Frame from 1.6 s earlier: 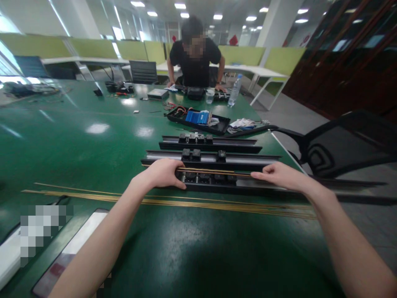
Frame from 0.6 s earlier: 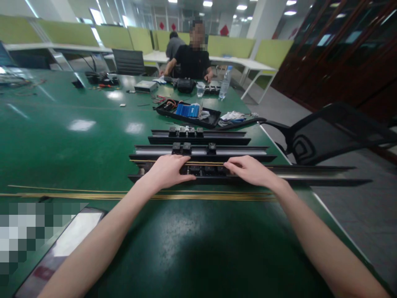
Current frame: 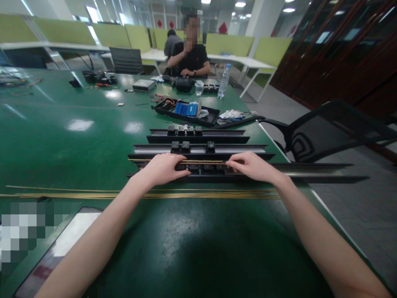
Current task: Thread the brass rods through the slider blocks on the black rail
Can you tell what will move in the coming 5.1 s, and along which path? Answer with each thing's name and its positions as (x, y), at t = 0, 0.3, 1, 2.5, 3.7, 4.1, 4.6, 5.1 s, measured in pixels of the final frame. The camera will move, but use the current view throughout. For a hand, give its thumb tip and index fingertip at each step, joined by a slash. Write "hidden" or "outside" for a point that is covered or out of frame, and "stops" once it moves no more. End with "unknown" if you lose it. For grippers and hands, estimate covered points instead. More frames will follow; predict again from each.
right hand: (227, 163)/(232, 171) (230, 164)/(235, 171) (238, 166)/(243, 173) (237, 162)/(241, 168) (231, 165)/(236, 174) (237, 166)/(242, 174) (244, 167)/(250, 175) (251, 164)/(257, 173)

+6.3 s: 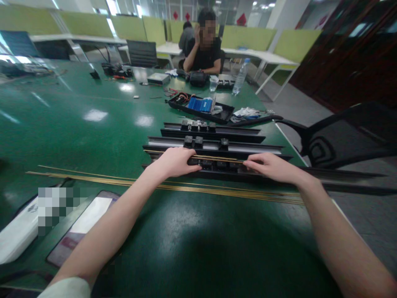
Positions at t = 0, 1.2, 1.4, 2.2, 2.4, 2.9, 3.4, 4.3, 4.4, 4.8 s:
left hand: (201, 167)/(193, 159) (198, 168)/(190, 158) (198, 168)/(189, 158) (198, 168)/(189, 157) (198, 168)/(189, 158) (200, 169)/(187, 159) (210, 173)/(198, 158) (204, 171)/(197, 157) stops
right hand: (243, 165)/(250, 172) (265, 167)/(275, 176) (268, 167)/(277, 176) (273, 167)/(280, 177) (272, 167)/(280, 177) (267, 167)/(263, 169) (237, 163)/(241, 170) stops

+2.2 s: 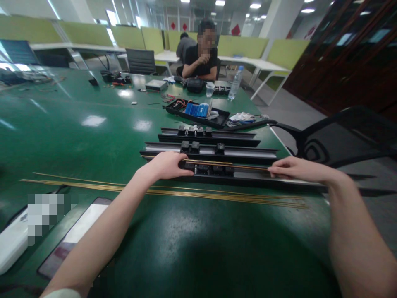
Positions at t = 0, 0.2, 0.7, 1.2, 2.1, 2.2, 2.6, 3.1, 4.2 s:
left hand: (194, 173)/(186, 162) (194, 173)/(186, 163) (196, 174)/(184, 164) (206, 177)/(194, 162) (201, 176)/(193, 162) stops
right hand: (267, 171)/(275, 181) (267, 171)/(275, 180) (261, 171)/(258, 173) (233, 167)/(236, 174) (234, 167)/(234, 173) (234, 167)/(234, 173) (235, 167)/(236, 174) (236, 167)/(236, 174) (238, 168)/(240, 175)

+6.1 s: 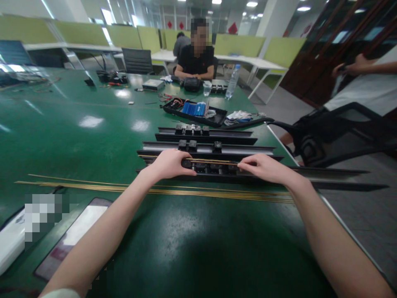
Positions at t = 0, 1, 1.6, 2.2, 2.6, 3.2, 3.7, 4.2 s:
right hand: (238, 166)/(241, 173) (240, 166)/(244, 174) (241, 165)/(243, 170) (240, 165)/(241, 169) (241, 166)/(240, 168) (239, 166)/(240, 169) (241, 172)/(239, 168) (238, 172)/(236, 164)

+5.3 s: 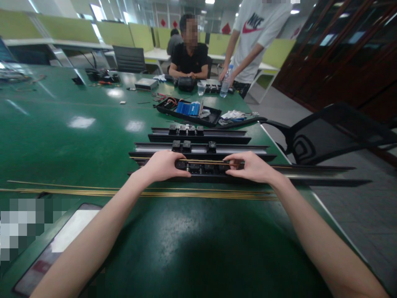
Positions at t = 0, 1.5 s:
right hand: (227, 172)/(223, 163) (230, 164)/(231, 167)

